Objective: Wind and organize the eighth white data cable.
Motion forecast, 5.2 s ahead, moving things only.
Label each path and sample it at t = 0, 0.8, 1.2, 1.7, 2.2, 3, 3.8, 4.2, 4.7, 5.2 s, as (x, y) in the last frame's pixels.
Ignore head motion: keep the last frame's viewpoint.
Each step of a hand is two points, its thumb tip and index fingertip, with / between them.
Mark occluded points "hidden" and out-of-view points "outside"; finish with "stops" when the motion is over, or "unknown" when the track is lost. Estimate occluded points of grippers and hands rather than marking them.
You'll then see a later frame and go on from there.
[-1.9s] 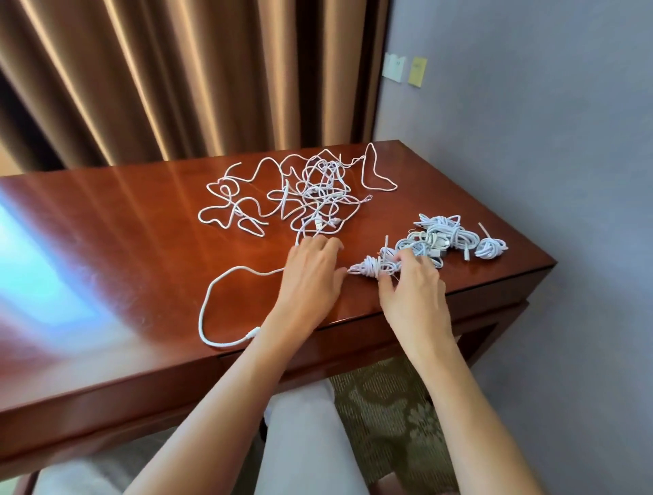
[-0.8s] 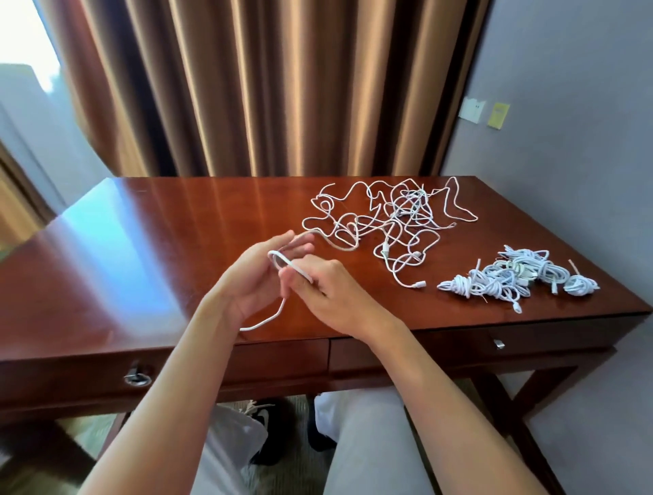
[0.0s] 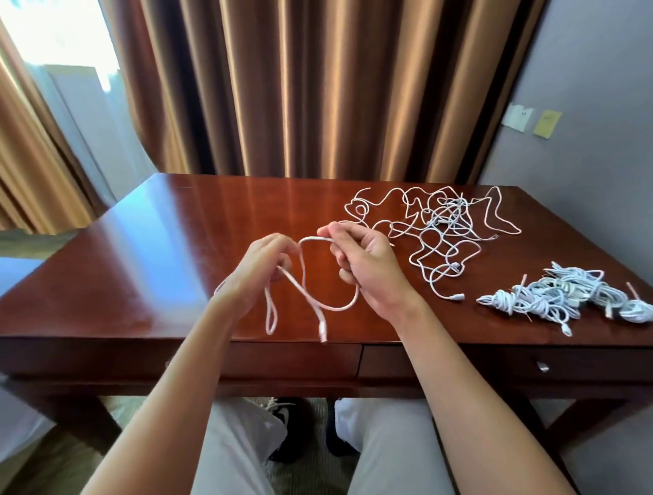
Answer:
white USB cable with orange-tipped plug: (311, 281) (341, 313) (338, 319) (355, 292) (323, 248) (315, 255) (304, 227) (301, 239) (298, 226) (313, 230)
left hand: (291, 250)/(300, 255) (320, 217)/(300, 241) (313, 247)/(322, 226) (307, 240)/(323, 214) (294, 199)/(303, 194) (302, 215)/(304, 226) (299, 213)/(301, 206) (298, 207)/(296, 239) (297, 218)/(301, 235) (304, 219)/(314, 207)
right hand: (334, 224)/(318, 232) (336, 230)/(302, 278) (323, 238)/(304, 251) (322, 231)/(317, 249) (305, 197)/(300, 198) (304, 210)/(296, 208) (307, 206)/(303, 233) (297, 211)/(300, 235) (288, 222)/(287, 223) (300, 223)/(296, 231)

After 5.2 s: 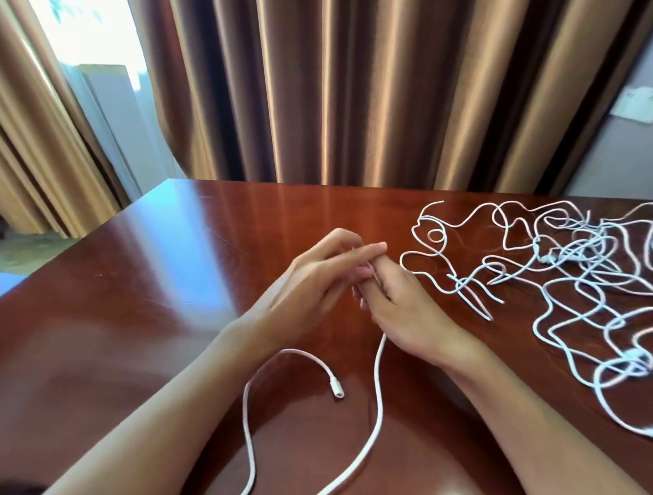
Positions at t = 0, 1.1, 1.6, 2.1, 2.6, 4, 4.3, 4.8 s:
white USB cable with orange-tipped plug: (374, 281) (355, 255) (383, 265) (373, 278) (351, 247) (368, 277) (369, 261) (366, 283)
left hand: (360, 262)/(377, 240) (322, 246)/(335, 257) (352, 263)/(360, 267) (322, 267)/(353, 260) (326, 254)/(345, 256) (332, 271)/(338, 283) (357, 252)/(361, 287) (362, 290)/(382, 248)
right hand: (353, 266)/(347, 282) (355, 256)/(356, 233) (366, 247)/(364, 281) (352, 293)/(355, 298) (357, 255)/(340, 248) (340, 284)/(366, 311) (338, 267)/(345, 254) (370, 282)/(361, 265)

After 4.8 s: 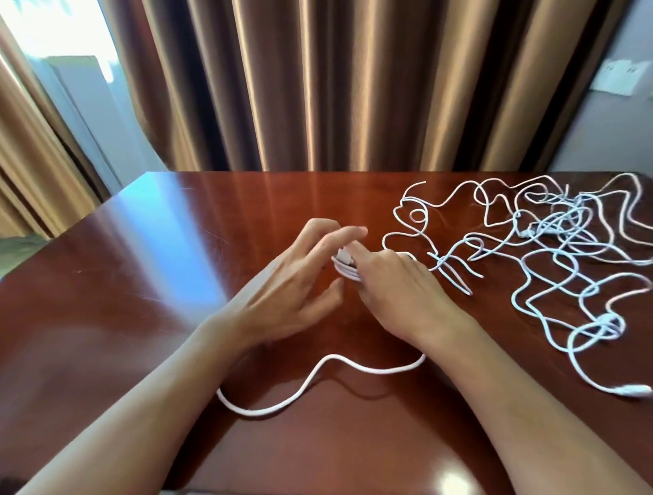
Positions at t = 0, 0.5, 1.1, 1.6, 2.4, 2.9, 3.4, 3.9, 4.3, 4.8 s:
white USB cable with orange-tipped plug: (346, 264) (335, 229) (335, 227) (348, 244) (329, 250) (333, 257) (319, 256) (306, 240) (316, 255) (325, 248)
left hand: (341, 271)/(359, 228) (314, 227)/(312, 251) (341, 242)/(352, 260) (341, 253)/(343, 224) (311, 219)/(317, 238) (323, 229)/(337, 235) (298, 212)/(291, 250) (273, 210)/(298, 240) (303, 214)/(296, 245) (297, 205)/(308, 249)
right hand: (350, 263)/(341, 246) (326, 239)/(368, 262) (320, 242)/(360, 242) (361, 248)/(353, 245) (322, 261)/(317, 262) (342, 269)/(321, 266) (325, 254)/(312, 263) (308, 280)/(311, 299) (322, 255)/(325, 261) (337, 249)/(323, 244)

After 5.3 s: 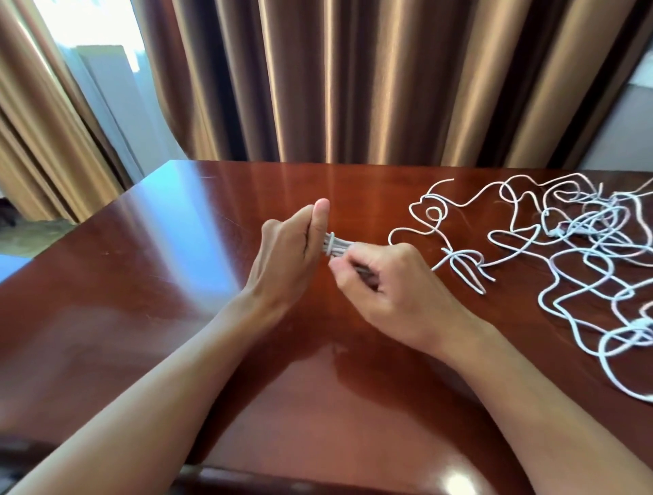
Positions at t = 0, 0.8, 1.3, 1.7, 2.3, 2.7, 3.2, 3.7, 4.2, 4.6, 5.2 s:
white USB cable with orange-tipped plug: (336, 246) (334, 228) (343, 257) (345, 243) (331, 237) (352, 255) (342, 225) (364, 209) (350, 213) (353, 205) (358, 206)
left hand: (319, 198)/(306, 241) (307, 194)/(317, 244) (341, 216)/(321, 258) (329, 199)/(330, 253) (315, 197)/(294, 243) (345, 210)/(324, 257) (318, 195)/(335, 240) (358, 226)/(375, 228) (342, 224)/(356, 227) (348, 220)/(365, 222) (348, 214)/(344, 221)
right hand: (331, 261)/(349, 285) (328, 271)/(338, 284) (351, 249)/(366, 247) (353, 244)/(334, 247) (345, 240)/(346, 248) (366, 217)/(356, 228) (357, 225)/(346, 242) (386, 214)/(381, 235) (368, 230)/(366, 235) (362, 224)/(354, 212) (350, 227)/(345, 222)

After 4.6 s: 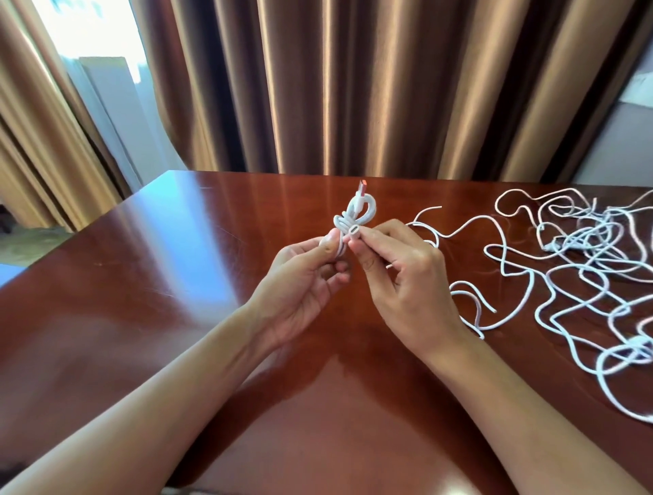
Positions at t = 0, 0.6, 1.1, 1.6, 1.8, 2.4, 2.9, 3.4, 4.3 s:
white USB cable with orange-tipped plug: (349, 219) (354, 221) (370, 225) (375, 233) (367, 227) (368, 230) (373, 234) (371, 238) (362, 261)
left hand: (344, 235)/(361, 237) (343, 229)/(340, 236) (350, 227)/(355, 228) (349, 238)/(360, 243) (353, 235)/(355, 243) (346, 236)/(353, 241) (357, 248)/(372, 228) (352, 243)/(362, 242) (329, 259)/(355, 256)
right hand: (357, 238)/(349, 226) (345, 242)/(340, 237) (356, 244)/(362, 249) (357, 247)/(359, 247) (355, 245)/(391, 252) (364, 246)/(355, 235) (359, 250)/(347, 239) (351, 252)/(353, 236) (360, 241)/(354, 246)

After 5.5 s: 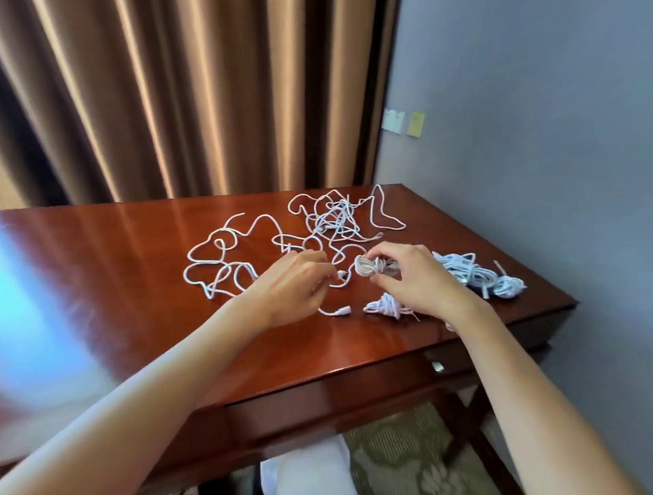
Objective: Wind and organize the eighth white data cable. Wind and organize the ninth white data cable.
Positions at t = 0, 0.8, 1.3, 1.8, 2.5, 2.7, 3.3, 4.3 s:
white USB cable with orange-tipped plug: (373, 266) (397, 266) (408, 269) (408, 269) (408, 269) (408, 269) hidden hidden
thin white data cable: (221, 260) (221, 260) (221, 260) (209, 269) (160, 271) (165, 285) (165, 297) (154, 288)
left hand: (327, 280)/(334, 282) (333, 275)/(339, 277) (273, 296)/(266, 263) (193, 272)/(190, 282) (91, 245)/(55, 289) (130, 263)/(104, 294) (134, 265)/(142, 254) (147, 269)/(172, 262)
right hand: (369, 278)/(363, 262) (401, 266)/(390, 253) (296, 271)/(289, 263) (228, 285)/(232, 285) (244, 232)/(248, 223) (230, 259)/(232, 228) (183, 237)/(185, 240) (202, 230)/(203, 225)

